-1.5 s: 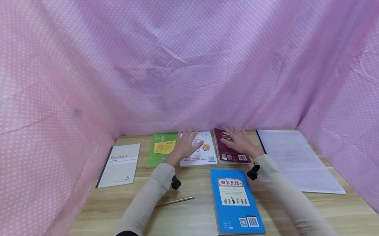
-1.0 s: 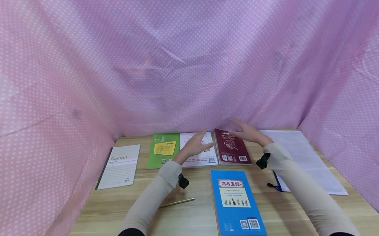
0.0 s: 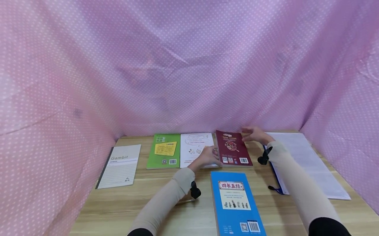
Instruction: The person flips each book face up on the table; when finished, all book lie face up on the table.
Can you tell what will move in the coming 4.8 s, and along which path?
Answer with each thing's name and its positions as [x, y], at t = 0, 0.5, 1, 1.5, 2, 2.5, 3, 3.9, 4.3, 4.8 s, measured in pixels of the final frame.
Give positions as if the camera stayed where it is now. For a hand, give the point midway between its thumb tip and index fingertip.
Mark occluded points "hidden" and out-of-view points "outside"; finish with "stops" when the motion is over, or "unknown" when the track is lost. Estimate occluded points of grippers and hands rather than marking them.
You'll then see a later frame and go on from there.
left hand: [220, 157] [220, 157] [220, 158] [221, 158] [221, 157] [227, 158] stops

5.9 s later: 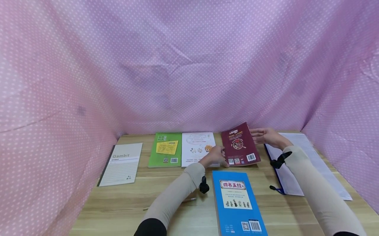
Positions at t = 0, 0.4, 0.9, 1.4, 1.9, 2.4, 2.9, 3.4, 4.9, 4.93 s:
maroon book with cartoon front cover: [239, 146] [240, 145] [240, 144] [238, 143] [235, 142] [232, 142] [229, 141] [227, 141] [215, 143] [215, 143]
left hand: [227, 157] [227, 158] [227, 158] [230, 158] [235, 150] [233, 136] [230, 130] [227, 130] [208, 136] [208, 136]
right hand: [252, 135] [253, 134] [252, 133] [247, 132] [241, 132] [237, 133] [231, 132] [227, 135] [221, 143] [222, 144]

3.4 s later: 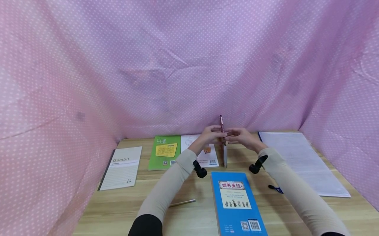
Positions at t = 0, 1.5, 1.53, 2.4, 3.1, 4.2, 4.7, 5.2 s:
maroon book with cartoon front cover: [224, 141] [213, 144] [213, 144] [214, 147] [221, 148] [229, 148] [232, 149] [234, 149]
left hand: [224, 131] [205, 137] [205, 137] [202, 143] [208, 145] [217, 148] [219, 149] [220, 150]
right hand: [224, 135] [219, 144] [220, 144] [223, 146] [230, 146] [239, 146] [242, 146] [244, 146]

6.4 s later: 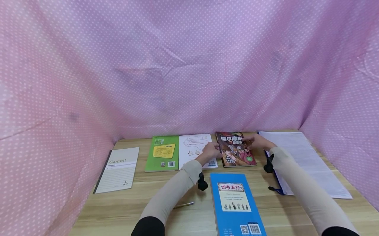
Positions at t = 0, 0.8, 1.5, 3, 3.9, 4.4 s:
left hand: [221, 151] [223, 154] [222, 156] [224, 153] [205, 148] [190, 151]
right hand: [245, 145] [246, 145] [245, 145] [245, 145] [243, 143] [237, 138]

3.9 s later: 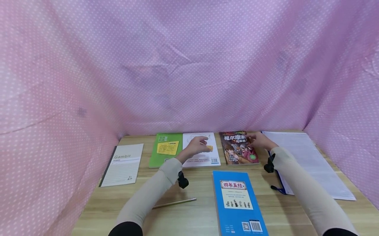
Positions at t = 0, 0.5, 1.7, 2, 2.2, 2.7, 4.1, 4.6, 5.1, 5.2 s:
left hand: [208, 145] [193, 149] [183, 157] [183, 158] stops
right hand: [247, 142] [241, 137] [219, 137] [217, 138] [215, 138] stops

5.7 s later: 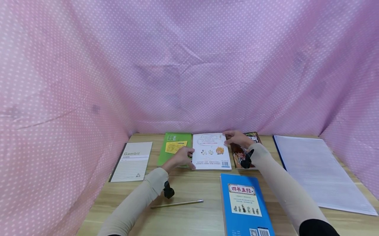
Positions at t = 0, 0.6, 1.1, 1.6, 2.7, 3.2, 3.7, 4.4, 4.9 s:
white book with orange cartoon: [211, 151] [213, 151] [215, 150] [215, 150] [217, 147] [218, 146] stops
left hand: [194, 161] [196, 161] [197, 161] [197, 165] [199, 164] [202, 159] [204, 159] [207, 159] [208, 158]
right hand: [223, 138] [226, 136] [228, 137] [229, 135] [232, 134] [232, 133] [232, 130] [230, 127] [226, 126]

